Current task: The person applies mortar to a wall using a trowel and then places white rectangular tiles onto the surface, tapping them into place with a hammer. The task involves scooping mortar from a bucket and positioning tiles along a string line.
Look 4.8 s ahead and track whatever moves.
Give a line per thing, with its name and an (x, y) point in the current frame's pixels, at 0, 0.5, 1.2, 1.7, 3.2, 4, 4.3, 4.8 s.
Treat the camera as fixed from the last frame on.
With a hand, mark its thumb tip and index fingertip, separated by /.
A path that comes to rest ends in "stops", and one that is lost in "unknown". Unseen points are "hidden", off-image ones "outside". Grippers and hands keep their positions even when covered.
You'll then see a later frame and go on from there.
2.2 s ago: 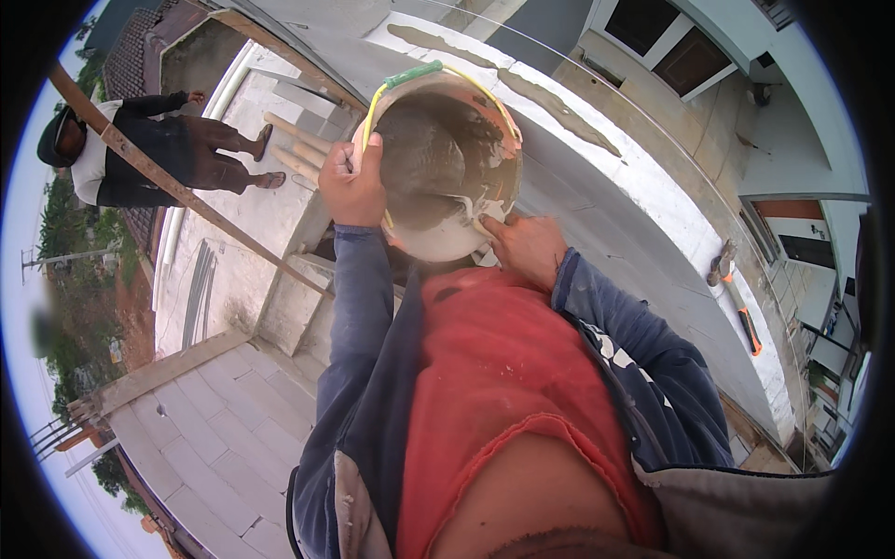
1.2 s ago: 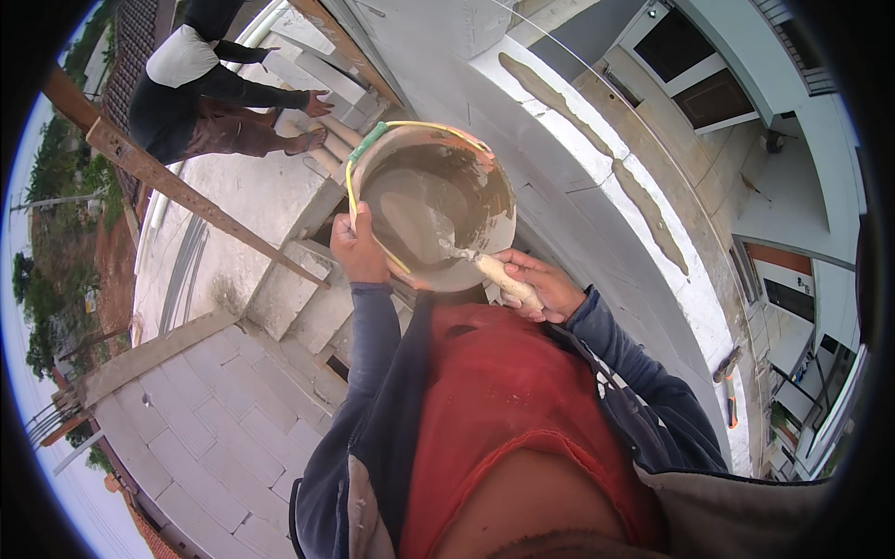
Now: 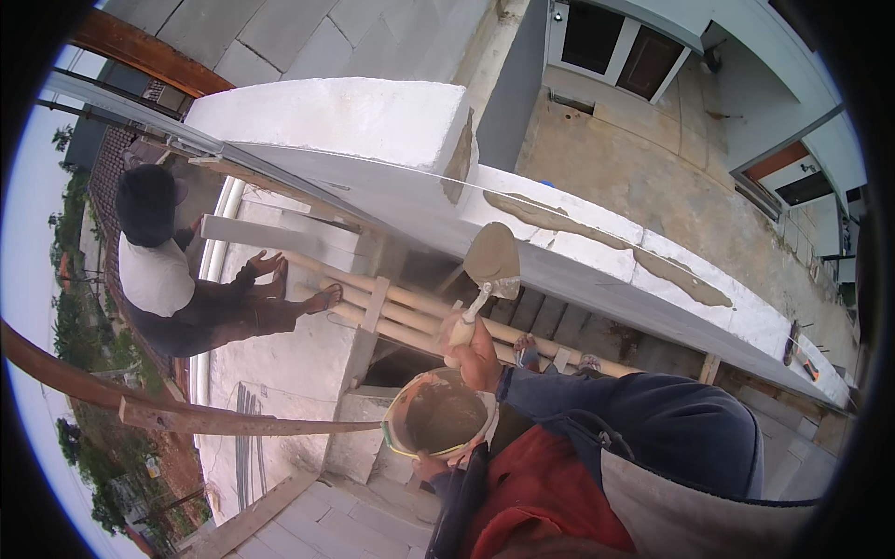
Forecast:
orange mortar bucket: (441, 416) (435, 391) (452, 402) (519, 368) (679, 416) (679, 407) (679, 407) hidden
wooden-handled trowel: (485, 284) (453, 291) (429, 290) (559, 368) hidden hidden hidden hidden
left hand: (421, 449)/(422, 452) (420, 422)/(421, 421) (441, 429)/(440, 431) (484, 390)/(483, 387) (530, 353)/(513, 347) (561, 373)/(552, 371) (682, 421)/(678, 409) unknown
right hand: (443, 341)/(445, 322) (453, 348)/(451, 352) (423, 335)/(433, 306) (565, 382)/(565, 367) (659, 420)/(657, 415) (630, 411)/(633, 404) (647, 394)/(647, 392) (656, 347)/(657, 344)

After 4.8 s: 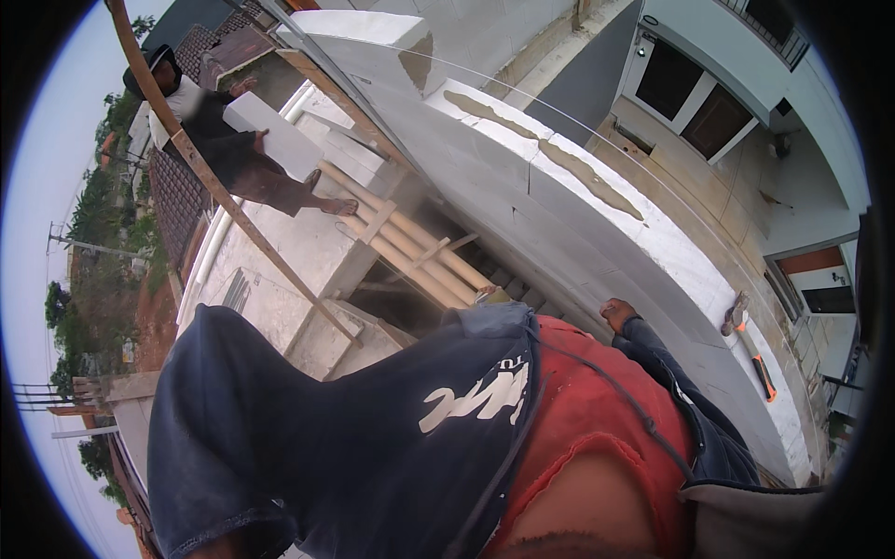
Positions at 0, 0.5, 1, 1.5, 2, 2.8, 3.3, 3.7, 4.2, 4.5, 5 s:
white rectangular block: (275, 137) (275, 137) (275, 137) (258, 145) (278, 138) (496, 183) (623, 224) (642, 188) (617, 157) (603, 147) (606, 155)
right hand: (600, 312)/(602, 312) (576, 306)/(577, 305) (512, 272)/(518, 248) (319, 240)/(289, 225) (344, 204)/(316, 181) (549, 308)/(566, 245) (701, 326)/(729, 271) (722, 306)/(756, 256) (697, 277)/(735, 234) (681, 254)/(710, 211) (679, 259)/(710, 215)

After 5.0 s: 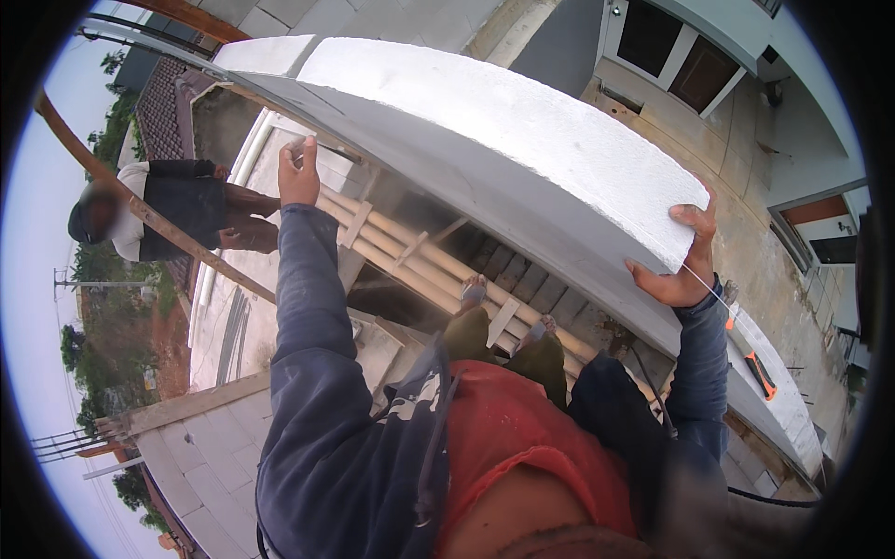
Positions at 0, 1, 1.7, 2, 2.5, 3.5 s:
white rectangular block: (517, 151) (507, 153) (502, 151) (505, 143) (503, 137) (498, 142)
orange and black hammer: (747, 349) (747, 349) (747, 349) (747, 349) (747, 349) (729, 355)
left hand: (311, 139)/(304, 140) (295, 89)/(295, 59) (297, 83)/(303, 57) (295, 83)/(300, 57) (295, 83)/(300, 56) (414, 170)/(375, 134)
right hand: (642, 260)/(673, 209) (604, 280)/(615, 240) (609, 271)/(620, 242) (609, 260)/(620, 230) (607, 255)/(636, 200) (724, 382)/(729, 381)

